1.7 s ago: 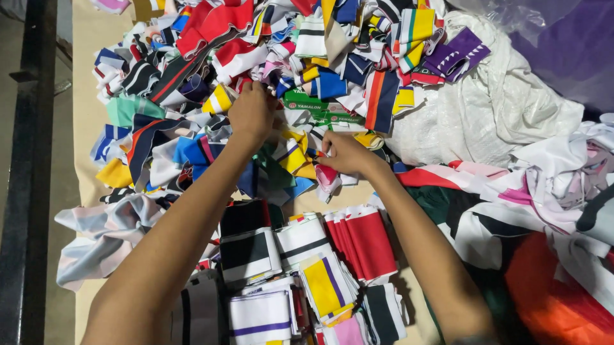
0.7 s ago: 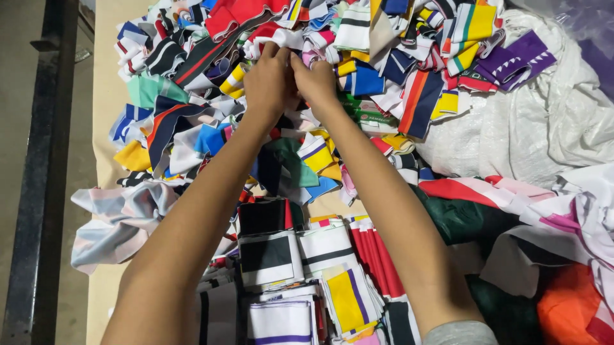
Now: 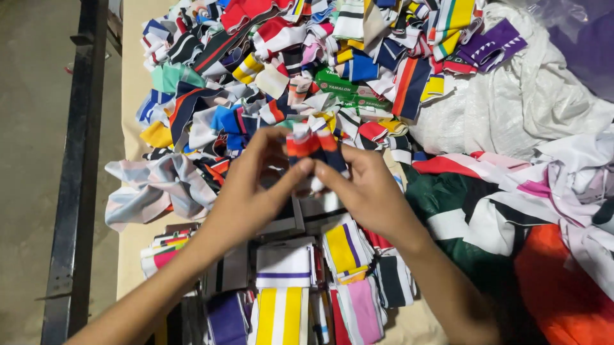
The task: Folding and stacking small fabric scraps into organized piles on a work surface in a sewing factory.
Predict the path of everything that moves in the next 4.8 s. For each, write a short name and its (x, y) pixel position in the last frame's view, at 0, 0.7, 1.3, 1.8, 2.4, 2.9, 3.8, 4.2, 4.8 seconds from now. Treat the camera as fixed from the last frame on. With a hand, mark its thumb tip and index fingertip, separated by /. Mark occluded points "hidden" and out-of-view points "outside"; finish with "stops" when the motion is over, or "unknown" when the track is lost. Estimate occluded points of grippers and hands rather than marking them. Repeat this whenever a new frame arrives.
navy strip with orange, red and white stripes: (313, 151) (275, 285) (291, 262) (268, 288) (249, 285) (265, 297) (280, 293) (286, 286) (278, 287)
left hand: (308, 165)/(298, 137) (255, 290)/(267, 249) (265, 277)/(271, 241) (258, 272)/(261, 238) (227, 255)/(259, 226) (256, 318)/(242, 240) (246, 268)/(297, 260) (261, 270)/(299, 259) (270, 305)/(265, 239)
right hand: (310, 168)/(301, 165) (279, 284)/(269, 278) (314, 237)/(319, 241) (287, 273)/(297, 274) outside/(231, 314) (268, 296)/(271, 271) (286, 277)/(294, 265) (286, 264)/(286, 258) (282, 271)/(292, 268)

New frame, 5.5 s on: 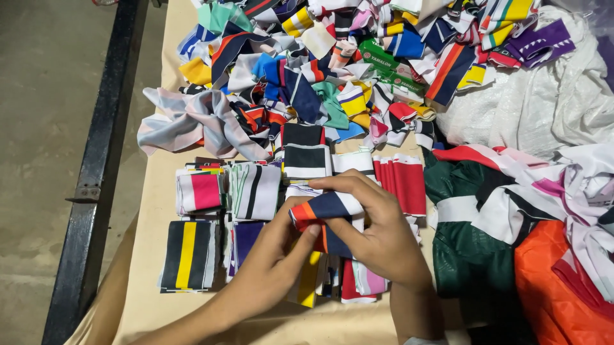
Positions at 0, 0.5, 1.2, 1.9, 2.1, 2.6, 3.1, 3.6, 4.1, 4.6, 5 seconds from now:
navy strip with orange, red and white stripes: (325, 218) (315, 206) (308, 209) (307, 203) (307, 201) (301, 198) (310, 201) (297, 197) (307, 201) (301, 211) (297, 196)
left hand: (318, 225)/(330, 209) (309, 216)/(320, 194) (300, 213)/(307, 199) (299, 215)/(306, 194) (291, 206)/(297, 192) (295, 209)/(298, 189) (313, 222)/(300, 181) (296, 215)/(272, 163) (301, 219)/(278, 171) (300, 217)/(299, 199) (291, 198)/(273, 173)
right hand: (326, 214)/(312, 183) (326, 208)/(321, 155) (319, 211)/(322, 178) (316, 207)/(318, 207) (324, 203)/(328, 203) (317, 205)/(323, 210) (331, 196)/(326, 173) (309, 215)/(307, 191) (322, 212)/(321, 201) (314, 205)/(314, 196) (314, 206)/(325, 212)

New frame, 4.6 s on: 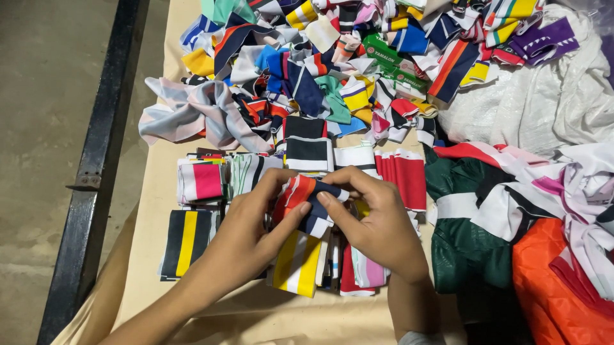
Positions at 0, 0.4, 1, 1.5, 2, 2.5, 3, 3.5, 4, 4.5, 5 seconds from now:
navy strip with orange, red and white stripes: (307, 203) (302, 188) (315, 194) (309, 195) (313, 199) stops
mint green fabric strip: (333, 100) (333, 100) (333, 100) (333, 100) (333, 100) (333, 100) (333, 100) (331, 98) (335, 111) (347, 94) (376, 83)
dark scrap with orange and red stripes: (261, 111) (261, 111) (261, 111) (261, 111) (261, 111) (269, 102) (267, 104) (273, 102) (275, 104) stops
left hand: (307, 208)/(306, 191) (297, 189)/(280, 164) (307, 206)/(303, 195) (306, 210)/(297, 198) (258, 97)/(260, 97) (268, 106)/(270, 89) (264, 103)/(265, 94) (274, 94)/(261, 95) (327, 122)/(333, 105) (357, 92)/(359, 89) (378, 84)/(376, 109)
right hand: (321, 196)/(321, 188) (320, 198)/(330, 204) (316, 207)/(346, 225) (319, 212)/(326, 206) (332, 127)/(333, 125) (279, 112)/(284, 99) (280, 122)/(284, 111) (326, 104)/(327, 108) (348, 119)/(348, 109) (371, 69)/(365, 69) (442, 40)/(434, 42)

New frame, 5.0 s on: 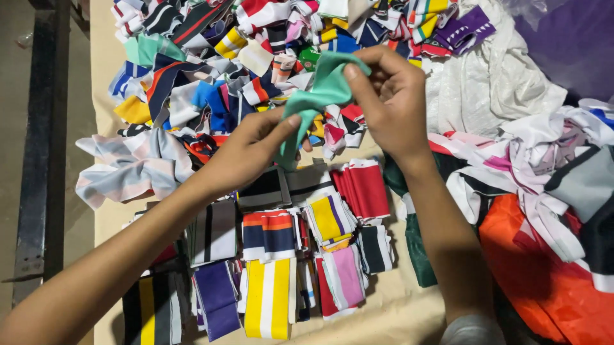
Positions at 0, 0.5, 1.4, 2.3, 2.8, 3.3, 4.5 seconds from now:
mint green fabric strip: (317, 98) (303, 211) (277, 236) (266, 220) (220, 221) (286, 225) (267, 215)
left hand: (300, 117)/(306, 140) (330, 264)/(315, 241) (275, 251)/(292, 225) (255, 228)/(272, 211) (136, 233)/(149, 181) (256, 252)/(280, 210) (251, 218)/(233, 202)
right hand: (347, 68)/(342, 69) (362, 203)/(354, 202) (300, 252)/(294, 245) (277, 273)/(269, 248) (281, 257)/(285, 257) (297, 227)/(280, 222) (293, 227)/(277, 220)

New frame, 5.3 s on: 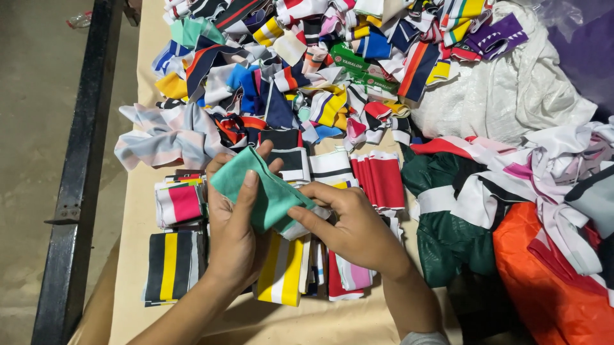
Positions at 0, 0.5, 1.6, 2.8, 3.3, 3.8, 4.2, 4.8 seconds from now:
mint green fabric strip: (264, 193) (260, 198) (293, 183) (274, 197) (230, 196) stops
left hand: (253, 172)/(233, 160) (263, 183)/(245, 162) (292, 201)/(279, 148) (266, 208)/(275, 173) (220, 206)/(215, 168) (220, 202)/(217, 172) (219, 199)/(219, 170) (220, 206)/(223, 187)
right hand: (293, 207)/(284, 207) (283, 215)/(285, 215) (306, 185)/(289, 175) (289, 195)/(285, 179) (240, 184)/(241, 186) (246, 182)/(250, 182) (246, 180)/(245, 164) (240, 193)/(237, 184)

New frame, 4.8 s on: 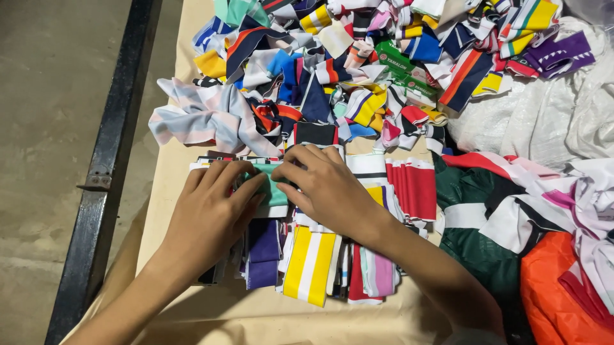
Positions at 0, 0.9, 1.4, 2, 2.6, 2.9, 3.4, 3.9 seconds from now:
red and pink fabric piece: (483, 164) (483, 164) (497, 169) (526, 158) (393, 125) (294, 125) (263, 108) (250, 138)
left hand: (255, 196)/(261, 177) (448, 200)/(444, 192) (490, 164)/(491, 158) (547, 145)/(529, 164) (396, 164)/(383, 124) (293, 97)/(272, 40) (239, 84)/(248, 90) (220, 131)/(229, 127)
right hand: (279, 187)/(275, 176) (474, 195)/(481, 187) (504, 189)/(509, 185) (529, 179)/(520, 162) (467, 54)/(457, 42) (312, 107)/(310, 82) (264, 88)/(263, 71) (238, 108)/(239, 99)

